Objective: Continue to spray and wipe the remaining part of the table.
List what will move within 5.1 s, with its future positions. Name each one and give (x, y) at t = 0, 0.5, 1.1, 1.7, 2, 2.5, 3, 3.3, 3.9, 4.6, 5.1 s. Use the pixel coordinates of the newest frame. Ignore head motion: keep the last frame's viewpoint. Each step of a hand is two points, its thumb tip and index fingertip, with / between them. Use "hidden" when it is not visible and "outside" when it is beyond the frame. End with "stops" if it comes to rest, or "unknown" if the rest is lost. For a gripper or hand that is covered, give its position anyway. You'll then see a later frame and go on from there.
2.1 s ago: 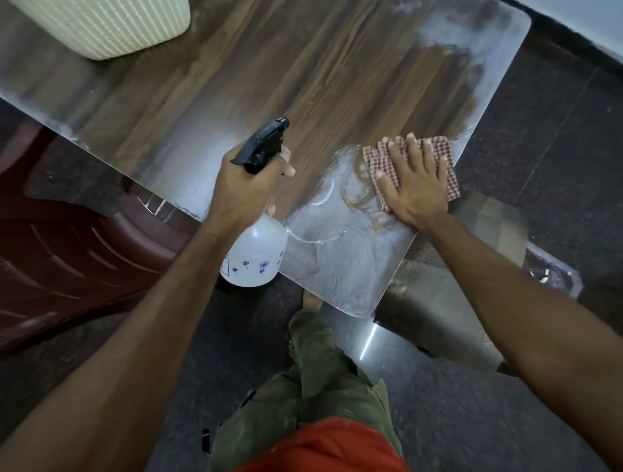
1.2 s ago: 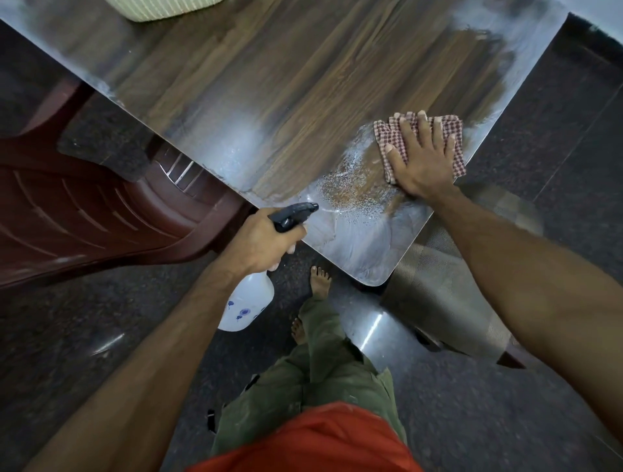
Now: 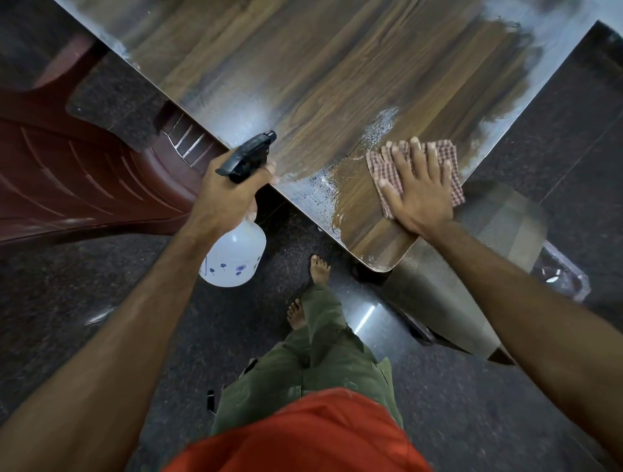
white spray bottle with black trigger: (237, 226) (235, 206) (215, 203) (184, 198) (187, 200) (235, 201) (298, 209) (312, 206) (302, 151) (273, 54) outside
red checkered cloth: (415, 177) (398, 185) (351, 195) (313, 190) (313, 141) (369, 196) (389, 227) (426, 171) (444, 143) (400, 94) (317, 22)
left hand: (268, 169)/(267, 167) (266, 149)/(267, 150) (245, 146)/(246, 149) (213, 143)/(218, 143) (211, 144)/(214, 144) (256, 140)/(259, 144) (314, 147)/(316, 147) (326, 148)/(328, 147) (317, 110)/(320, 113) (292, 40)/(297, 41) outside
right hand: (385, 180)/(399, 149) (372, 196)/(379, 163) (326, 215)/(323, 182) (294, 217)/(284, 185) (286, 154)/(290, 122) (348, 215)/(343, 181) (364, 251)/(364, 213) (392, 176)/(410, 145) (412, 141)/(433, 115) (381, 84)/(388, 72) (317, 2)/(309, 18)

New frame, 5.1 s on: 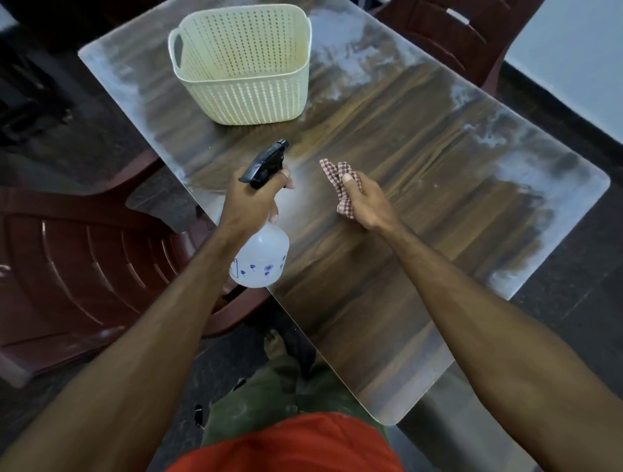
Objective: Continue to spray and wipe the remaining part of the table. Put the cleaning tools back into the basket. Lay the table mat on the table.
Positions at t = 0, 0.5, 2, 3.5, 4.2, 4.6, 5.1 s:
white spray bottle with black trigger: (260, 228) (210, 124) (200, 53) (233, 67) stops
red checkered cloth: (344, 187) (317, 115) (261, 96) hidden hidden hidden hidden
grey-brown woven table mat: (458, 418) (458, 418) (458, 418) (458, 418) (458, 418) (487, 394) (481, 388)
left hand: (283, 172)/(286, 172) (239, 71)/(243, 73) (230, 61)/(211, 29) (458, 227)/(466, 213) (491, 370)/(490, 356) (444, 343)/(423, 331) (442, 352)/(438, 329)
right hand: (344, 176)/(337, 181) (320, 94)/(309, 102) (246, 70)/(254, 77) (484, 233)/(484, 250) (557, 410)/(549, 411) (542, 432)/(554, 437) (532, 424)/(541, 435)

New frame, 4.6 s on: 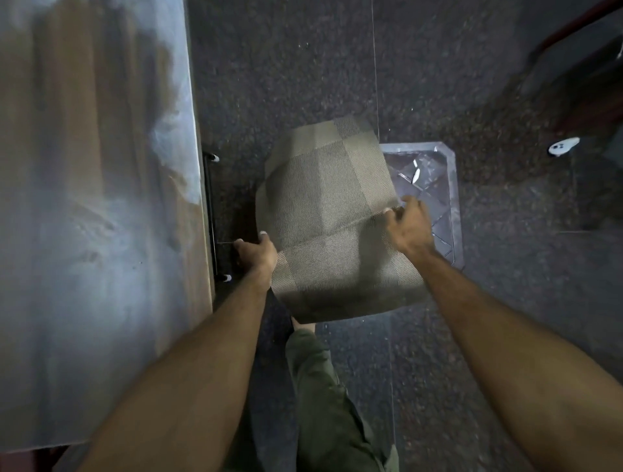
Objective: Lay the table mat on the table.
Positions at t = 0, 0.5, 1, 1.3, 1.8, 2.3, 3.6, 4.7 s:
grey-brown woven table mat: (333, 230) (329, 228) (331, 230) (340, 211) (237, 135) (5, 156) (30, 159) (38, 167)
left hand: (262, 232)/(245, 239) (271, 240)/(252, 224) (271, 227)/(256, 221) (281, 217)/(249, 162) (95, 187)/(41, 93) outside outside outside
right hand: (387, 210)/(401, 201) (382, 210)/(397, 208) (389, 214)/(396, 210) (417, 194)/(422, 195) (384, 95)/(390, 85) (129, 93)/(131, 89) (170, 221)/(183, 213) outside

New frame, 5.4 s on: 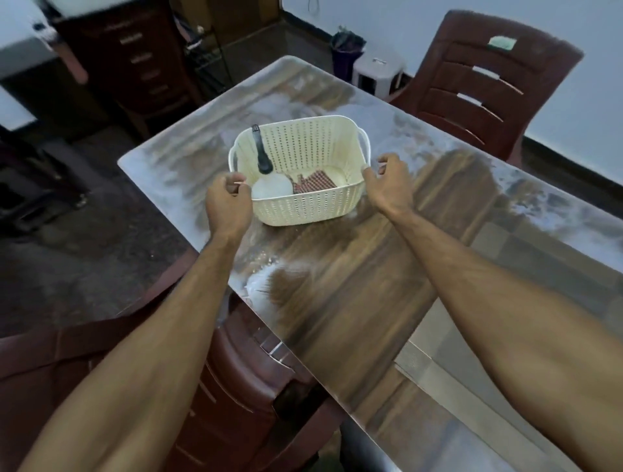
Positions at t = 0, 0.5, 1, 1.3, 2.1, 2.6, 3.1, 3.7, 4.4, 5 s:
cream plastic basket: (300, 170) (303, 171) (320, 187) (386, 236) outside outside outside outside stops
grey-brown woven table mat: (531, 336) (531, 336) (531, 336) (531, 336) (531, 336) (531, 336) (531, 336) (531, 336) (531, 336) (489, 327)
left hand: (243, 185)/(244, 178) (235, 178)/(231, 170) (251, 196)/(251, 190) (319, 237)/(325, 234) outside outside outside outside outside/(505, 457) (371, 435)/(370, 420)
right hand: (365, 166)/(378, 161) (359, 151)/(370, 147) (397, 163)/(401, 178) (504, 229)/(500, 247) outside outside outside outside outside/(555, 467) (440, 431)/(453, 410)

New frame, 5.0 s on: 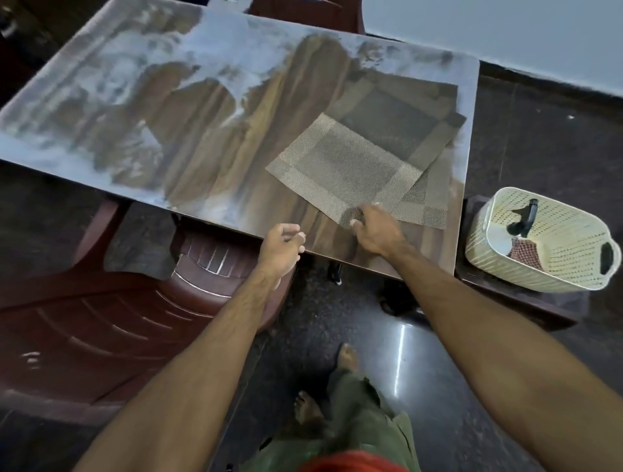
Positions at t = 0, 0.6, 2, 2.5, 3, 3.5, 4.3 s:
grey-brown woven table mat: (368, 148) (347, 151) (255, 118) (255, 96) (260, 79) (258, 62) (257, 55)
left hand: (301, 234)/(299, 229) (299, 230)/(283, 208) (190, 150)/(186, 129) (191, 126)/(185, 112) (197, 104)/(197, 93) (197, 86)/(197, 84) (203, 91)/(199, 78)
right hand: (353, 221)/(361, 209) (328, 205)/(338, 189) (270, 156)/(285, 144) (277, 138)/(290, 128) (283, 124)/(300, 116) (289, 103)/(304, 104) (288, 104)/(304, 102)

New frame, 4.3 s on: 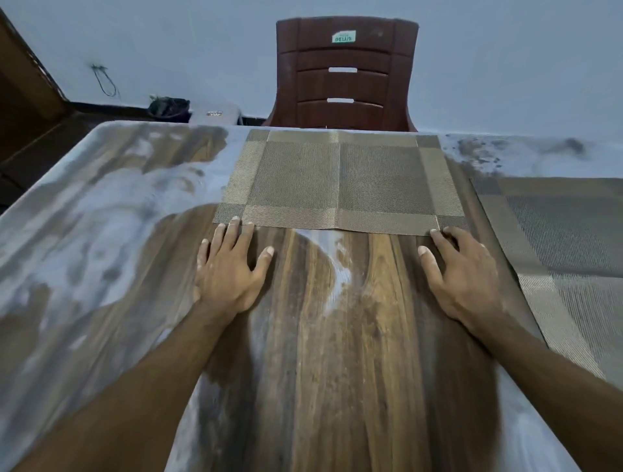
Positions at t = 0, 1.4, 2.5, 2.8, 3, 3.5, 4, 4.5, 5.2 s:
grey-brown woven table mat: (574, 275) (574, 275) (574, 275) (574, 275) (574, 275) (567, 274) (494, 312) (412, 325) (336, 328)
left hand: (267, 248)/(251, 224) (271, 247)/(247, 220) (271, 248)/(254, 223) (268, 246)/(253, 227) (285, 272)/(268, 253) (429, 445)/(394, 399) outside/(383, 456) outside/(309, 436) outside/(233, 418)
right hand: (426, 249)/(436, 236) (429, 250)/(442, 236) (424, 248)/(437, 236) (427, 246)/(439, 238) (434, 267)/(446, 260) (592, 428)/(618, 393) outside/(564, 448) (487, 467)/(499, 426) outside/(418, 427)

